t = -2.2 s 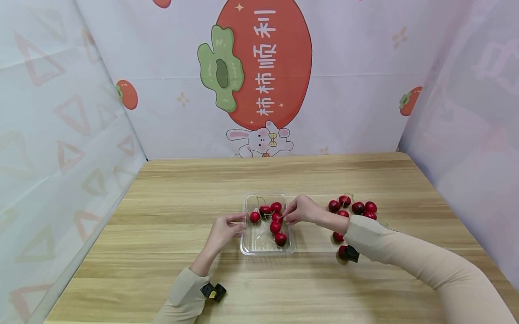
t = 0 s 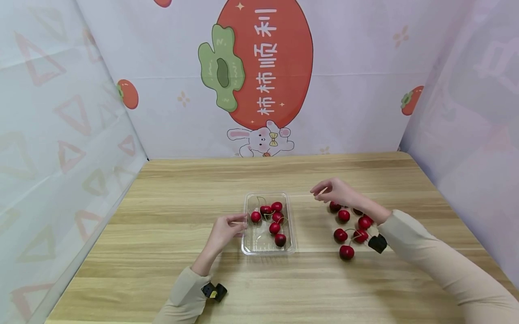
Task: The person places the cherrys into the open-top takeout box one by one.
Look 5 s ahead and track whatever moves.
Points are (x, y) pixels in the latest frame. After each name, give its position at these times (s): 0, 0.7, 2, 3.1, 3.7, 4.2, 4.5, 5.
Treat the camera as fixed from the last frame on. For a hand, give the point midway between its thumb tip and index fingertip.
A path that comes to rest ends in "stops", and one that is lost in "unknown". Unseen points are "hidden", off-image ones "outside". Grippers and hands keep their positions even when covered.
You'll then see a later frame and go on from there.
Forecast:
pair of red cherries with joined stems: (340, 212) (340, 212) (340, 212) (340, 212) (340, 211) (338, 210) (336, 209) (329, 207)
right hand: (315, 196) (333, 190) (347, 195) (347, 198) (347, 197) (346, 196) (344, 194) (337, 193)

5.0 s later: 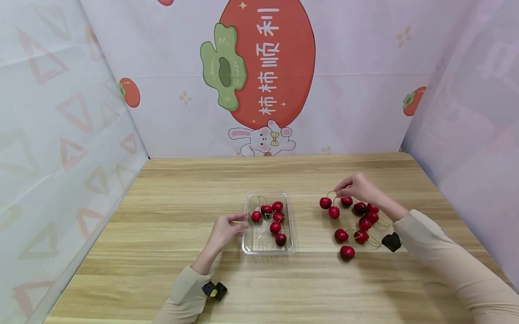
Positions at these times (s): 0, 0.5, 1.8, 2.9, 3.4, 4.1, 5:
pair of red cherries with joined stems: (330, 207) (323, 207) (300, 212) (278, 224) (271, 226) (266, 233) (267, 238)
right hand: (338, 193) (331, 193) (309, 196) (284, 207) (276, 210) (270, 217) (269, 222)

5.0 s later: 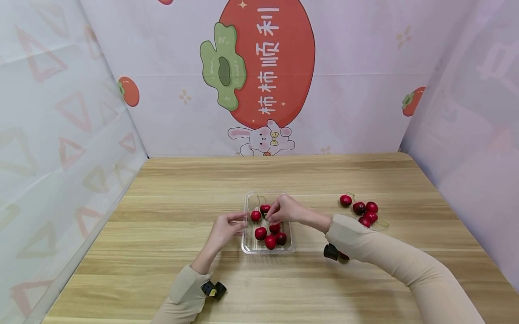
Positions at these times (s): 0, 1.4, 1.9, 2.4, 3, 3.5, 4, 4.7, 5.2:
right hand: (269, 221) (273, 224) (275, 221) (284, 218) (299, 211) (315, 204) (324, 199) (338, 192) (346, 190)

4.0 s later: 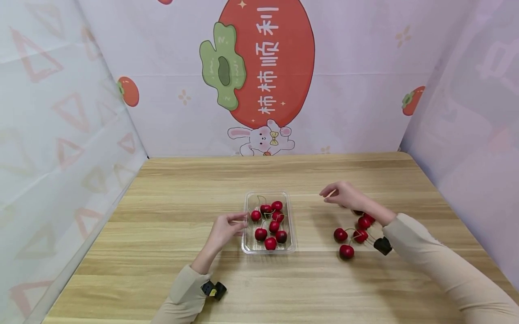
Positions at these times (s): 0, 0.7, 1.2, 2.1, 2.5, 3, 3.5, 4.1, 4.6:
right hand: (324, 198) (338, 192) (346, 189) (353, 192) stops

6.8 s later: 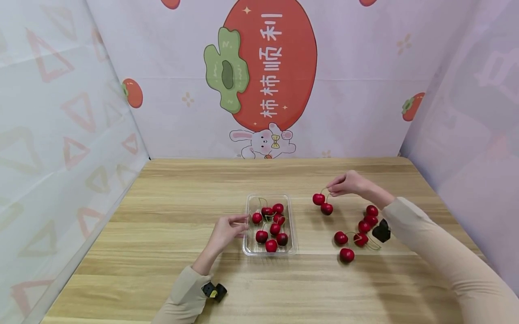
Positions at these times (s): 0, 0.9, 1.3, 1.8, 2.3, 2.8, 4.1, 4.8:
pair of red cherries with joined stems: (323, 204) (305, 204) (296, 206) (282, 209) (275, 213) (271, 215) (266, 225) (263, 230)
right hand: (330, 189) (312, 189) (302, 191) (287, 194) (279, 197) (274, 199) (269, 209) (277, 202)

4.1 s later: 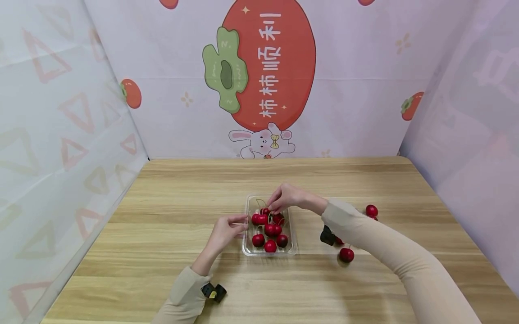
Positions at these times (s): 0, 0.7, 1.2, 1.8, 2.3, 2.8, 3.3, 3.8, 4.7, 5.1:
right hand: (268, 209) (277, 202) (290, 201) (304, 204) (313, 207) (322, 212) (330, 218) (340, 224) (352, 231) (352, 233)

